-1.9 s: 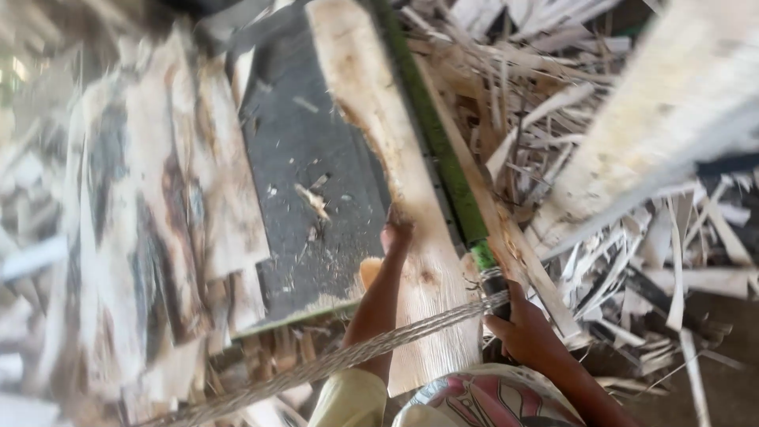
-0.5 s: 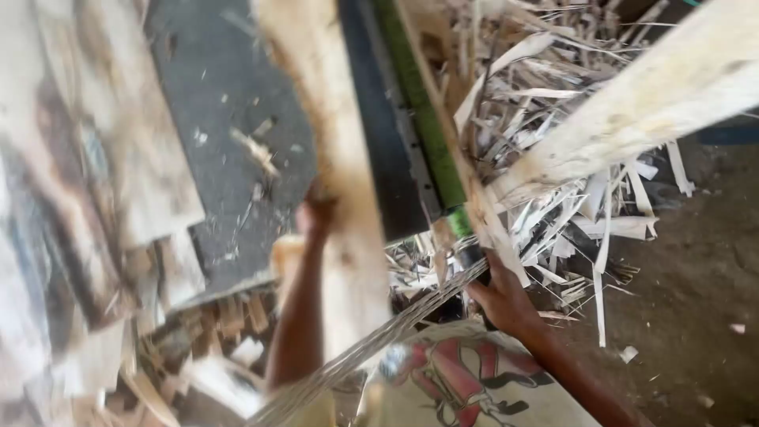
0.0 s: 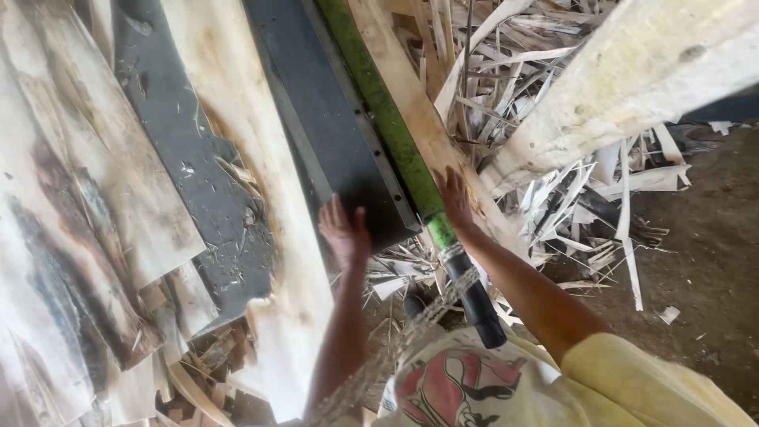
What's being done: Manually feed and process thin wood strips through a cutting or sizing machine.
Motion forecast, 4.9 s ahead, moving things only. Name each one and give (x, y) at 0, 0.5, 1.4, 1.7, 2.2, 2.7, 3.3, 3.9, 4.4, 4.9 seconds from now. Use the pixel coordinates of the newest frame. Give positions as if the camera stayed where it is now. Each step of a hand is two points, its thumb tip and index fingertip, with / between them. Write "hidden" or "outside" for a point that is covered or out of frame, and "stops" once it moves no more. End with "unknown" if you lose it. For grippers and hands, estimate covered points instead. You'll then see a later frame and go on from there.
wide pale veneer sheet with curved bark edge: (270, 178) (270, 178) (270, 178) (270, 178) (270, 178) (270, 178) (261, 199) (85, 322) (95, 351) (95, 351)
narrow pale veneer strip: (415, 113) (406, 88) (413, 77) (408, 62) (389, 22) (392, 0) (162, 74) (164, 198) (180, 171) (208, 185)
veneer strip with orange-brown end: hidden hidden hidden hidden hidden outside (259, 22) (211, 159) (211, 159) (224, 175)
knotty veneer strip with brown stain: hidden hidden hidden hidden hidden hidden (245, 279) (223, 311) stops
left hand: (359, 209)/(331, 196) (367, 199)/(331, 190) (368, 197)/(333, 189) (366, 198)/(332, 189) (365, 196)/(329, 188) (368, 197)/(333, 187) (289, 273)/(282, 273) (249, 291)/(220, 290) (278, 243)/(247, 248) (276, 234)/(274, 232)
right hand: (444, 194)/(434, 172) (434, 175)/(448, 152) (441, 172)/(463, 155) (432, 176)/(447, 166) (432, 159)/(437, 151) (435, 86)/(454, 44) outside (311, 168)/(303, 136) (505, 208)/(504, 194) (364, 304)/(357, 270)

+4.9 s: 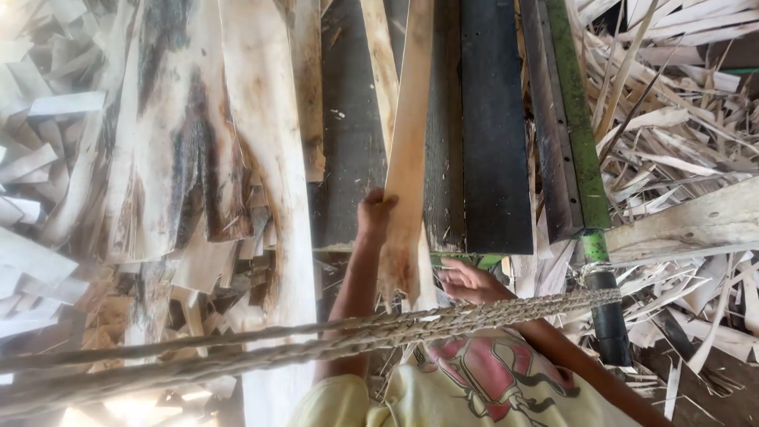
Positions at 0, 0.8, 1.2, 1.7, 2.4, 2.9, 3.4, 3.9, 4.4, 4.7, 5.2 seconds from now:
green cutter blade lever with black handle: (578, 136) (578, 136) (578, 136) (578, 136) (578, 136) (618, 157) (573, 171) (599, 144) (601, 154) (598, 150) (579, 153)
narrow pale veneer strip: (409, 119) (384, 147) (343, 147) (264, 143) (355, 180) (353, 178) (345, 187) (326, 135) (437, 163) (427, 155) (351, 194)
veneer strip with orange-brown end: (404, 122) (416, 149) (421, 155) (428, 119) stops
left hand: (394, 198)/(393, 196) (381, 194)/(377, 190) (352, 191)/(339, 185) (341, 186)/(324, 174) (392, 193)/(394, 187) (438, 180)/(435, 178) (437, 183)/(434, 184) (429, 178)/(424, 176) (424, 231)/(412, 217) (401, 223)/(398, 219) (343, 209)/(352, 211)
right hand: (450, 288)/(447, 261) (412, 249)/(411, 248) (415, 242)/(424, 239) (446, 233)/(443, 237) (588, 256)/(587, 247) (597, 307)/(617, 276) (576, 316)/(595, 285) (585, 312)/(598, 285) (578, 305)/(600, 286) (580, 307)/(598, 288) (587, 314)/(605, 292)

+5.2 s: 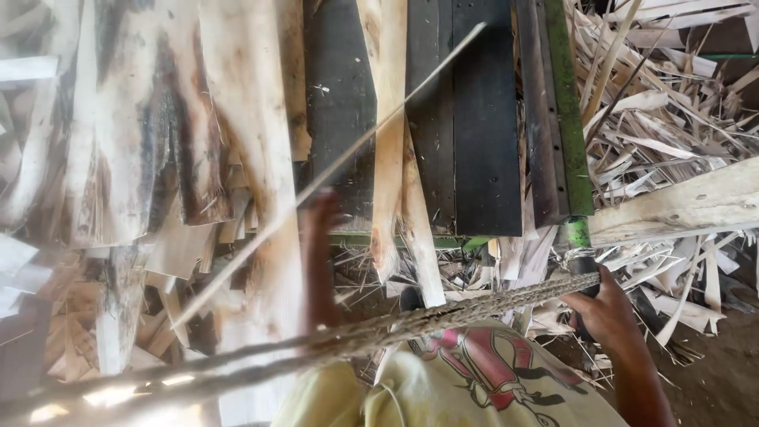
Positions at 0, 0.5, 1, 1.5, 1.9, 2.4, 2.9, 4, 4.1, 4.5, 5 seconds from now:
green cutter blade lever with black handle: (567, 130) (566, 124) (576, 128) (581, 141) (635, 122) (554, 155) (569, 142) (612, 152) stops
narrow pale veneer strip: (326, 176) (331, 172) (340, 180) (323, 147) (335, 134) (329, 142) (255, 145) (272, 150) stops
veneer strip with orange-brown end: (390, 107) (390, 107) (390, 107) (390, 107) (390, 107) (390, 107) (390, 107) (440, 124) (442, 123) (430, 121) (415, 137)
knotty veneer strip with brown stain: (409, 166) (409, 166) (409, 166) (409, 166) (409, 166) (409, 166) (409, 166) hidden hidden hidden (416, 124)
left hand: (319, 191)/(329, 193) (333, 178)/(343, 181) (334, 191)/(344, 191) (335, 156)/(327, 153) (347, 143)/(343, 144) (336, 150)/(329, 148) (265, 140)/(252, 140) (431, 203)/(431, 193) (430, 203)/(430, 191) (416, 167)/(417, 160) (386, 153)/(380, 142)
right hand: (563, 293)/(581, 271) (574, 297)/(588, 269) (575, 290)/(585, 264) (561, 289)/(578, 262) (614, 284)/(622, 256) (545, 297)/(561, 272) (577, 281)/(581, 272) (456, 272)/(452, 247) (447, 270)/(442, 250) (446, 282)/(438, 262) (443, 275)/(432, 255)

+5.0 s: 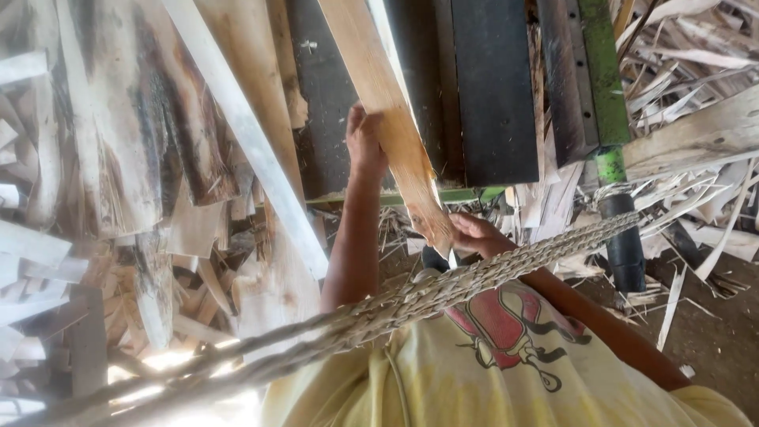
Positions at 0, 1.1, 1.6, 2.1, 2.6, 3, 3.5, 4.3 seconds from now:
green cutter blade lever with black handle: (602, 83) (602, 83) (602, 83) (645, 82) (643, 94) (615, 108) (575, 107) (537, 58)
veneer strip with orange-brown end: (382, 95) (336, 87) (269, 70) (328, 110) (312, 135) (321, 142) (317, 155) (278, 124)
knotty veneer strip with brown stain: (397, 77) (389, 110) (411, 84) stops
left hand: (380, 114)/(373, 102) (339, 112)/(329, 112) (332, 105)/(307, 90) (384, 124)/(386, 123) (435, 125)/(430, 122) (441, 129)/(438, 129) (441, 130)/(437, 129) (394, 185)/(392, 184)
right hand: (453, 237)/(441, 216) (433, 208)/(430, 171) (485, 187)/(489, 171) (683, 242)/(637, 202) (605, 266)/(628, 223) (590, 259)/(613, 226) (571, 255)/(606, 218) (567, 242)/(579, 233)

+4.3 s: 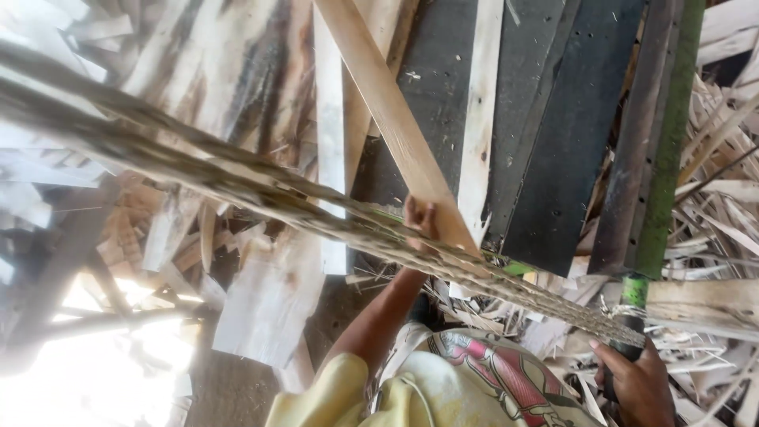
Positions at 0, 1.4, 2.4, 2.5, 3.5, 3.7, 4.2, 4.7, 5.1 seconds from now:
green cutter blade lever with black handle: (662, 166) (666, 209) (681, 218) stops
veneer strip with orange-brown end: (391, 119) (346, 107) stops
knotty veneer strip with brown stain: (480, 107) (480, 146) (504, 156) (509, 158) (459, 106) (420, 104) (387, 131) (392, 193) (361, 202)
left hand: (447, 219)/(445, 218) (464, 247)/(461, 249) (503, 132)/(506, 138) (506, 134)/(507, 142) (505, 143)/(503, 139) (461, 134)/(455, 122) (404, 149)/(405, 138) (402, 205)/(401, 202) (332, 204)/(336, 197)
right hand: (594, 343)/(607, 341) (626, 357)/(617, 345) (562, 345)/(553, 341) (573, 345)/(563, 336) (578, 339)/(581, 345) (604, 331)/(606, 341) (643, 327)/(667, 321) (534, 260)/(518, 257) (529, 247)/(518, 250)

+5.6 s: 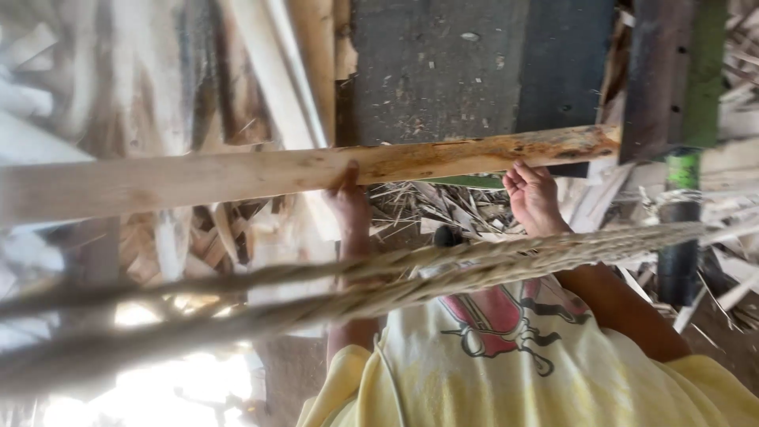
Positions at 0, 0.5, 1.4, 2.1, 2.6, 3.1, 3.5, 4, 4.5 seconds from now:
green cutter blade lever with black handle: (700, 83) (700, 83) (665, 99) (648, 103) (691, 72) (620, 76) (574, 64) stops
knotty veneer strip with brown stain: (326, 168) (443, 162) (664, 117) (660, 134) (660, 134) (660, 134) (660, 134) (691, 114) (682, 40)
short rectangular veneer piece: hidden hidden hidden (461, 122) (446, 132) (277, 104) (280, 136) stops
left hand: (354, 164)/(348, 154) (325, 177)/(314, 173) (500, 120)/(495, 119) (502, 118)/(499, 120) (464, 142)/(446, 139) (380, 136)/(369, 124) (459, 116)/(442, 99) (467, 111)/(445, 94) (466, 124)/(445, 105)
right hand: (524, 160)/(526, 166) (574, 166)/(568, 166) (623, 246)/(649, 218) (615, 242)/(635, 216) (654, 250)/(655, 232) (619, 222)/(604, 202) (530, 187)/(549, 182) (532, 148)/(544, 143) (577, 133)/(586, 121)

